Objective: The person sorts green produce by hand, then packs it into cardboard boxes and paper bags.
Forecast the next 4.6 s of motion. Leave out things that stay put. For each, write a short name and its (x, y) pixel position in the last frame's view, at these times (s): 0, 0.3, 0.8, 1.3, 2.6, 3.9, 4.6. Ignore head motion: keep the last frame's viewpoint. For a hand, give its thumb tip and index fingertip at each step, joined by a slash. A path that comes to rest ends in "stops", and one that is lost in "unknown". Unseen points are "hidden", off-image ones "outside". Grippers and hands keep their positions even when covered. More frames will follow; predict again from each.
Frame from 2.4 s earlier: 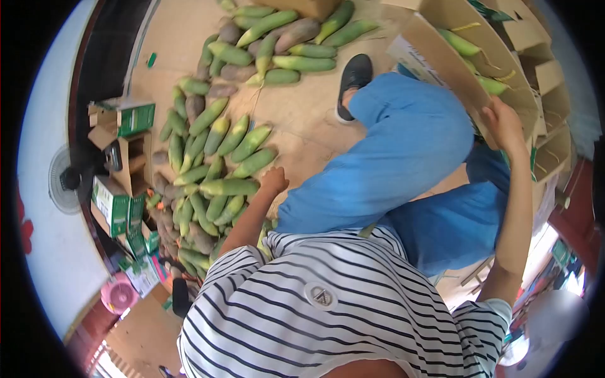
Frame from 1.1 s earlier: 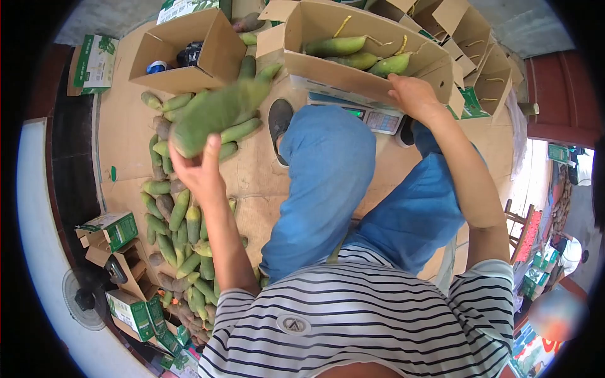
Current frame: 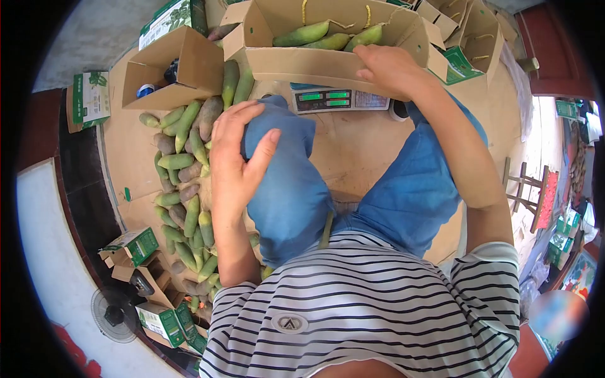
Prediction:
cardboard box with yellow handles: (331, 45) (331, 45) (333, 41) (334, 37) (466, 207) (473, 231) (473, 231)
cardboard box with yellow handles: (473, 49) (473, 49) (473, 49) (473, 49) (473, 49) (478, 55) (469, 116)
left hand: (274, 133)/(259, 109) (318, 69)/(312, 30) (332, 63)/(324, 49) (327, 58)/(325, 49) (497, 187)/(502, 184) (393, 84)/(390, 71) (383, 88)/(385, 82)
right hand: (364, 71)/(363, 55) (368, 73)/(367, 55) (374, 77)/(375, 62) (386, 11)/(382, 5) (476, 234)/(476, 235) (471, 96)/(474, 100) (456, 126)/(462, 121)

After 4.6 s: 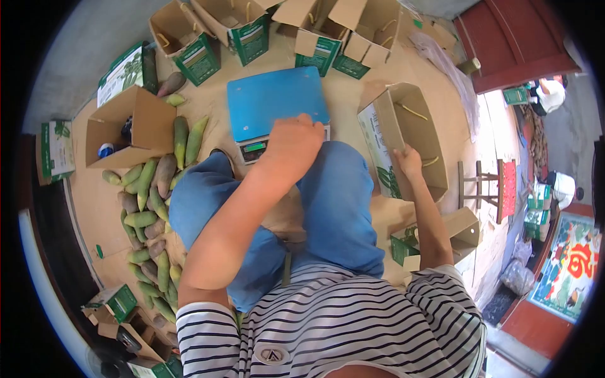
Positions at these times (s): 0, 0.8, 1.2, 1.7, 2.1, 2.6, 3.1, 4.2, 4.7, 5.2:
cardboard box with yellow handles: (403, 142) (264, 83) (266, 80) (273, 86) (285, 84) stops
green radish: hidden (193, 301) (193, 301) (193, 301) (193, 301) (207, 296) (208, 285) hidden hidden hidden
green radish: hidden hidden hidden hidden hidden hidden hidden (170, 298) (195, 295) (209, 291)
left hand: (308, 141)/(309, 134) (293, 147)/(295, 140) (285, 157)/(286, 144) (299, 103)/(291, 95) (164, 167)/(153, 152) (213, 293)/(218, 300) (208, 277)/(216, 275) (214, 159)/(207, 145) (203, 281)/(197, 276) (207, 277)/(201, 272)
right hand: (395, 150)/(401, 144) (282, 109)/(274, 98) (278, 106)/(275, 102) (274, 110)/(272, 100) (291, 106)/(287, 94) (278, 107)/(278, 95) (274, 113)/(273, 101) stops

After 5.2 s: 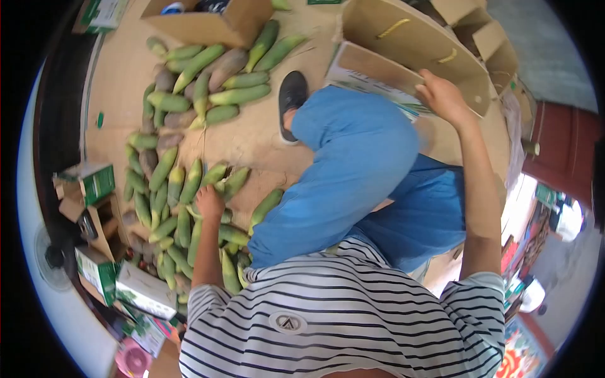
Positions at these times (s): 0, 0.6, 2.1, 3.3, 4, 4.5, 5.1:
cardboard box with yellow handles: hidden (492, 211) (492, 211) (492, 211) (492, 211) (478, 203) (500, 111)
green radish: (212, 214) (406, 23) hidden (394, 58) stops
green radish: hidden hidden (218, 227) (427, 82) stops
left hand: (216, 197)/(212, 189) (390, 46)/(351, 1) (234, 224)/(228, 227) (463, 184)/(470, 165) (421, 142)/(425, 121) (423, 145)/(430, 125) (412, 139)/(416, 119)
right hand: (420, 87)/(423, 77) (420, 91)/(427, 86) (422, 86)/(424, 73) (423, 96)/(420, 92) (539, 145)/(544, 135) (467, 202)/(467, 208) (485, 117)/(493, 112)

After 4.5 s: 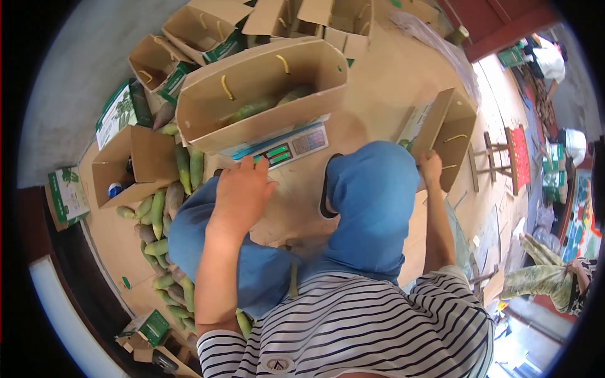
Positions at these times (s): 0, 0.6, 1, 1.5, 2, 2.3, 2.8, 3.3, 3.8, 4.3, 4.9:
cardboard box with yellow handles: (262, 99) (262, 99) (262, 99) (262, 99) (272, 93) (274, 93) (263, 95) stops
cardboard box with yellow handles: (440, 137) (389, 41) (393, 49) stops
left hand: (270, 185)/(262, 166) (263, 187)/(253, 170) (260, 194)/(248, 180) (258, 189)/(245, 174) (264, 188)/(252, 175) (263, 197)/(250, 184) (267, 207)/(257, 188) (275, 312)/(267, 311) (308, 332)/(291, 326) (302, 327)/(295, 329) (286, 319)/(279, 321)
right hand: (420, 151)/(427, 155) (367, 68)/(371, 56) (330, 74)/(324, 62) (256, 158)/(249, 147) (276, 122)/(272, 111) (275, 120)/(275, 111) (276, 116)/(269, 106) (275, 118)/(268, 108) (275, 116)/(269, 108) (274, 117)/(269, 107) (276, 116)/(272, 100)

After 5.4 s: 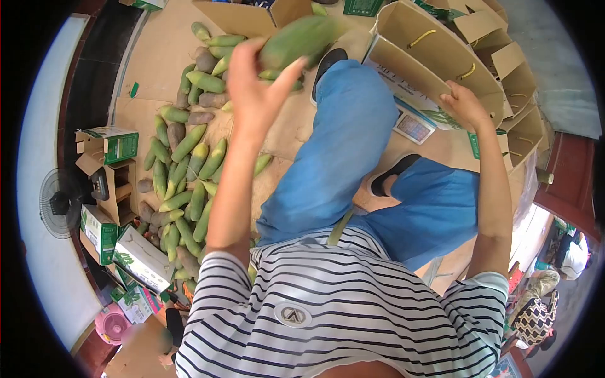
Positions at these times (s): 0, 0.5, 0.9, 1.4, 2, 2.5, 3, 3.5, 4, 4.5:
green radish: (301, 41) (442, 77) stops
green radish: hidden hidden hidden (236, 239) (248, 108) (415, 37) (419, 60) stops
left hand: (300, 61)/(272, 45) (259, 149)/(248, 136) (235, 257)/(219, 251) (238, 256)/(224, 248) (278, 126)/(259, 104) (430, 48)/(426, 21) (228, 225)/(215, 215) (233, 258)/(218, 249) (230, 254)/(221, 246) (272, 121)/(259, 104)
right hand: (445, 95)/(445, 85) (447, 99)/(448, 88) (446, 102)/(447, 91) (446, 101)/(449, 95) (443, 101)/(445, 92) (447, 105)/(446, 97) (452, 109)/(450, 99) (456, 108)/(454, 101) (459, 108)/(455, 97) (453, 107)/(449, 101)

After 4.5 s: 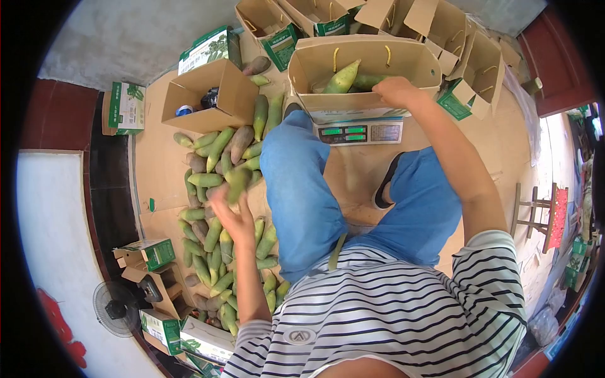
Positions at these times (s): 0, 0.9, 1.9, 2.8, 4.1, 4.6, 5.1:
green radish: (236, 182) (370, 85) stops
green radish: hidden hidden hidden (326, 74) (346, 79) stops
green radish: hidden hidden hidden hidden (267, 285) (268, 286) (265, 268)
left hand: (243, 195)/(228, 188) (299, 282)/(293, 279) (300, 266)/(293, 257) (252, 109)/(250, 103) (279, 302)/(267, 296) (278, 302)/(271, 295) (275, 273)/(261, 265)

